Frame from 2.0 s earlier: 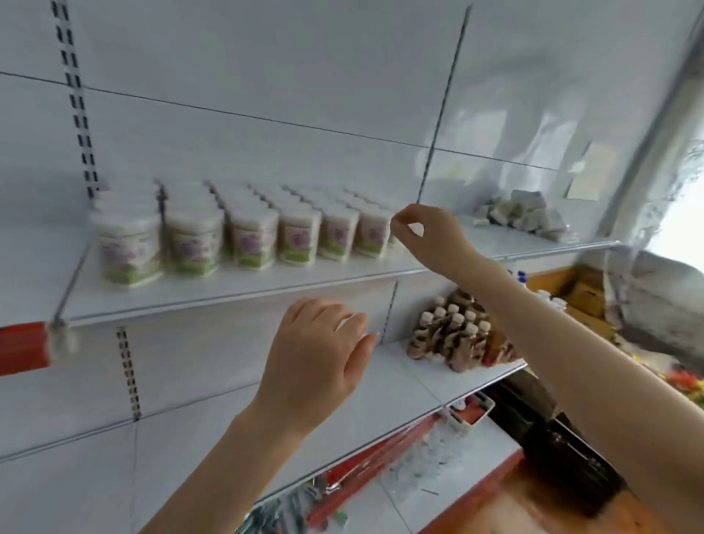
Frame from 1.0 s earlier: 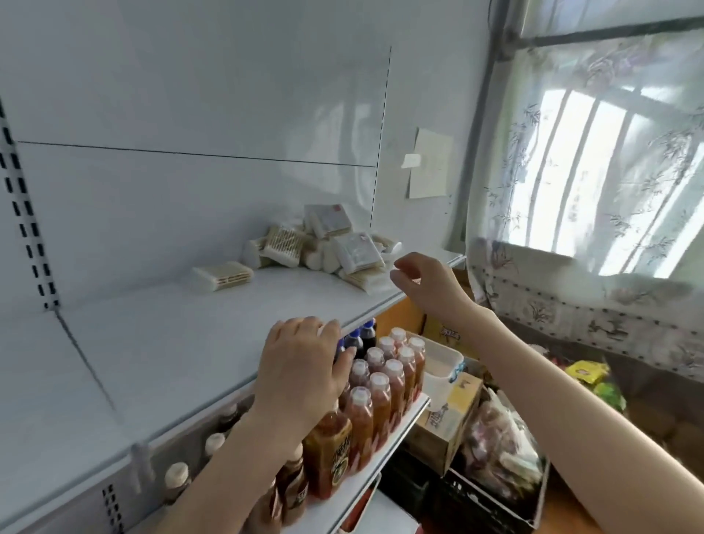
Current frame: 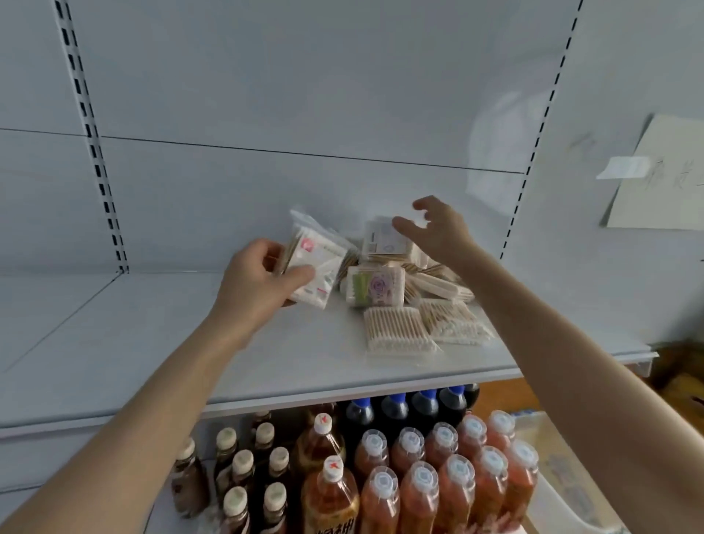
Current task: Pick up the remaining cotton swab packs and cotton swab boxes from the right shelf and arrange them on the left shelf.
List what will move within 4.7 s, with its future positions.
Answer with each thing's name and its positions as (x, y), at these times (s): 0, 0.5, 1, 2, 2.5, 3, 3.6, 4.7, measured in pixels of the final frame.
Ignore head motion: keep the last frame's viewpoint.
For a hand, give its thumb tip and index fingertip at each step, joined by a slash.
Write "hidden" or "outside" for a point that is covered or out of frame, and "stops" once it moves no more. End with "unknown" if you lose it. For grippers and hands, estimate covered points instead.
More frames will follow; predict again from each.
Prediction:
cotton swab pack with pink logo: (315, 265) (291, 249) (299, 225) (183, 203) outside hidden hidden hidden
cotton swab pack with pink logo: (386, 239) (402, 235) (352, 214) (249, 195) outside hidden hidden hidden
cotton swab pack with pink logo: hidden hidden hidden (307, 271) (177, 270) hidden hidden hidden
left hand: (315, 268)/(296, 258) (287, 248)/(281, 234) (302, 186)/(315, 207) (231, 195)/(211, 203) outside unknown
right hand: (394, 218)/(413, 204) (407, 236)/(419, 220) (348, 211)/(351, 185) (302, 273)/(326, 259) (197, 254)/(184, 243) unknown

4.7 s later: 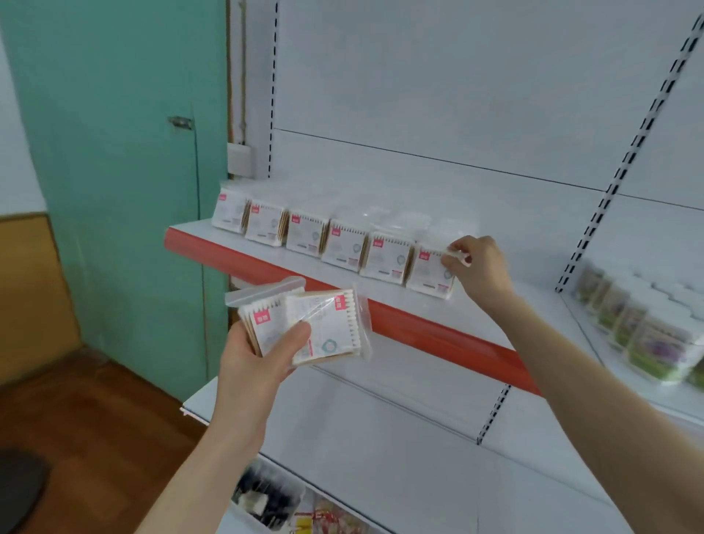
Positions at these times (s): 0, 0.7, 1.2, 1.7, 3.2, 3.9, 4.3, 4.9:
cotton swab pack with pink logo: (269, 317) (417, 263) (428, 264) (436, 262) (489, 261) (486, 252) stops
cotton swab pack with pink logo: (327, 325) (496, 224) (494, 255) (486, 255) hidden hidden hidden hidden
left hand: (304, 329)/(286, 301) (429, 255)/(419, 247) (434, 260)/(435, 253) (439, 255)/(436, 246) (513, 318)/(508, 316) outside outside unknown
right hand: (447, 256)/(453, 248) (513, 230)/(521, 219) (505, 240)/(506, 234) (498, 239)/(502, 224) (501, 247)/(513, 238) outside unknown

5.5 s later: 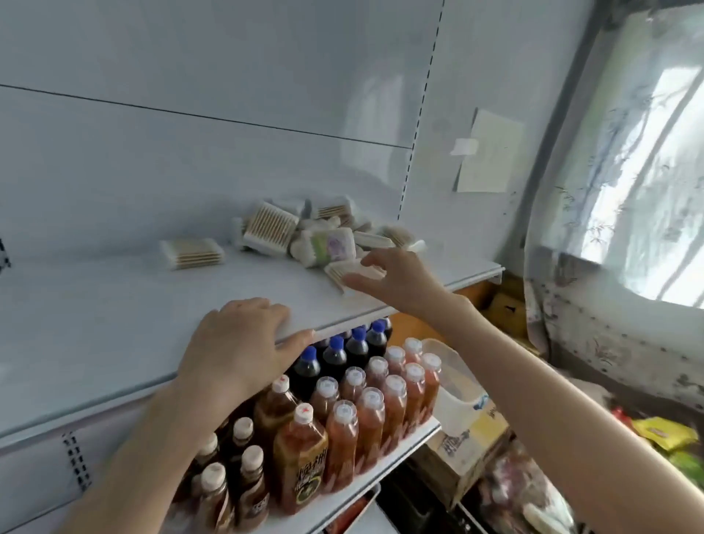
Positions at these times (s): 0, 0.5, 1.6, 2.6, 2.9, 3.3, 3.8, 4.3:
cotton swab pack with pink logo: (352, 275) (305, 281) (84, 240) (63, 232) outside hidden hidden hidden
cotton swab pack with pink logo: (192, 253) (192, 253) (177, 219) (137, 227) outside hidden hidden hidden
cotton swab pack with pink logo: (269, 229) (269, 229) (269, 229) (200, 197) outside hidden hidden hidden
left hand: (324, 324)/(291, 308) (309, 288)/(260, 231) (81, 192)/(86, 199) (148, 199)/(122, 204) outside unknown
right hand: (339, 275)/(360, 272) (322, 263)/(319, 272) (198, 211)/(183, 169) (195, 181)/(190, 174) outside unknown

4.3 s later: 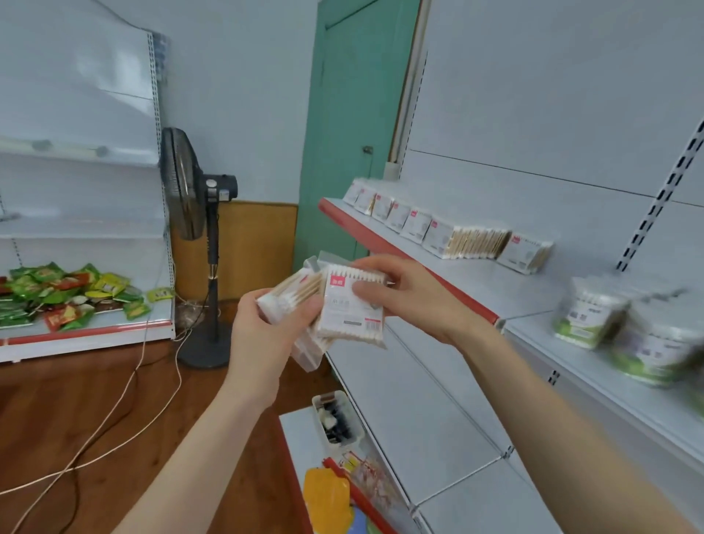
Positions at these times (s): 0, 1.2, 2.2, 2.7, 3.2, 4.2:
cotton swab pack with pink logo: (280, 298) (362, 208) (393, 208) (399, 212) (406, 228) (407, 220)
cotton swab pack with pink logo: (303, 310) (383, 226) (414, 227) (417, 224) (465, 222) (491, 242)
cotton swab pack with pink logo: (352, 303) (513, 242) (445, 215) (445, 215) hidden hidden
left hand: (322, 302)/(288, 283) (371, 211)/(371, 206) (398, 214)/(403, 208) (401, 203)/(418, 218) (402, 219)/(405, 218) (397, 213)/(405, 212)
right hand: (353, 281)/(343, 267) (526, 229)/(540, 225) (442, 193)/(444, 199) (392, 222)/(412, 211) (480, 198)/(480, 199) (514, 209)/(523, 208)

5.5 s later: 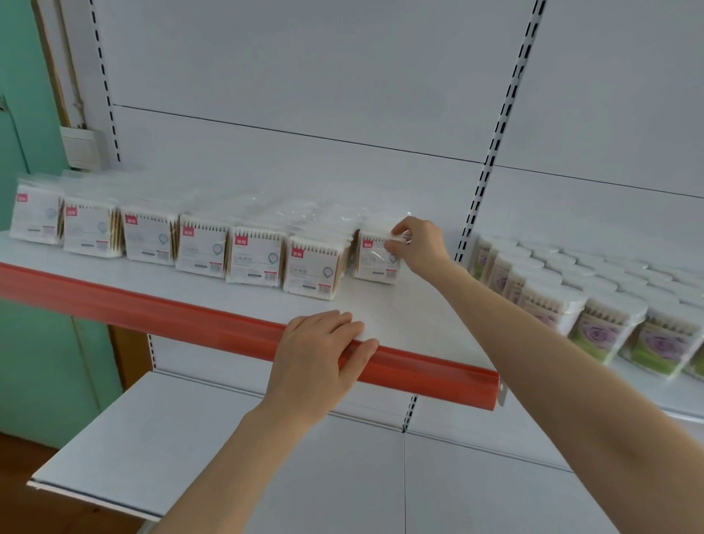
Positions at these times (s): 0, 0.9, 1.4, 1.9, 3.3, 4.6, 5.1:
left hand: (374, 341)/(361, 340) outside outside outside outside outside outside
right hand: (388, 241)/(395, 231) outside outside outside outside outside outside

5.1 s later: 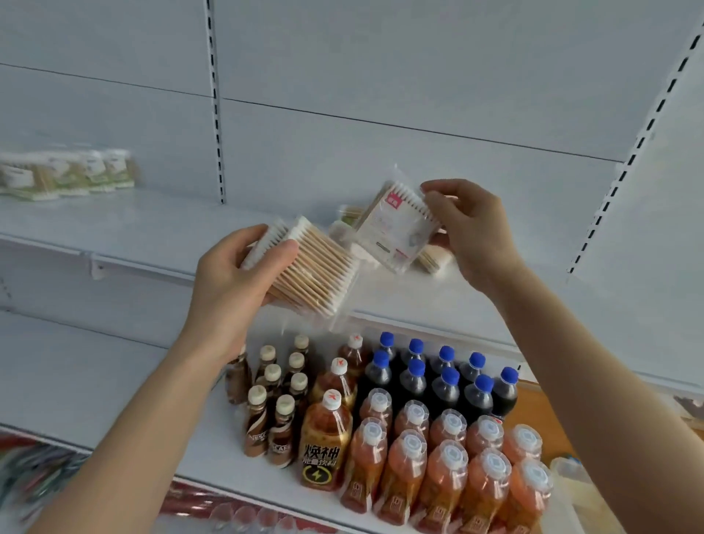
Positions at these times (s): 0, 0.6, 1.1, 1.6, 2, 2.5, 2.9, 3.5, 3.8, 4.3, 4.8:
cotton swab pack with pink logo: (269, 253) outside outside outside outside outside outside outside outside outside outside
cotton swab pack with pink logo: (315, 270) outside outside outside outside outside outside outside outside outside outside
cotton swab pack with pink logo: (396, 226) outside outside outside outside outside outside outside stops
left hand: (289, 240)/(287, 227) outside outside outside outside outside outside outside outside outside outside
right hand: (428, 196)/(418, 191) outside outside outside outside outside outside outside outside outside outside

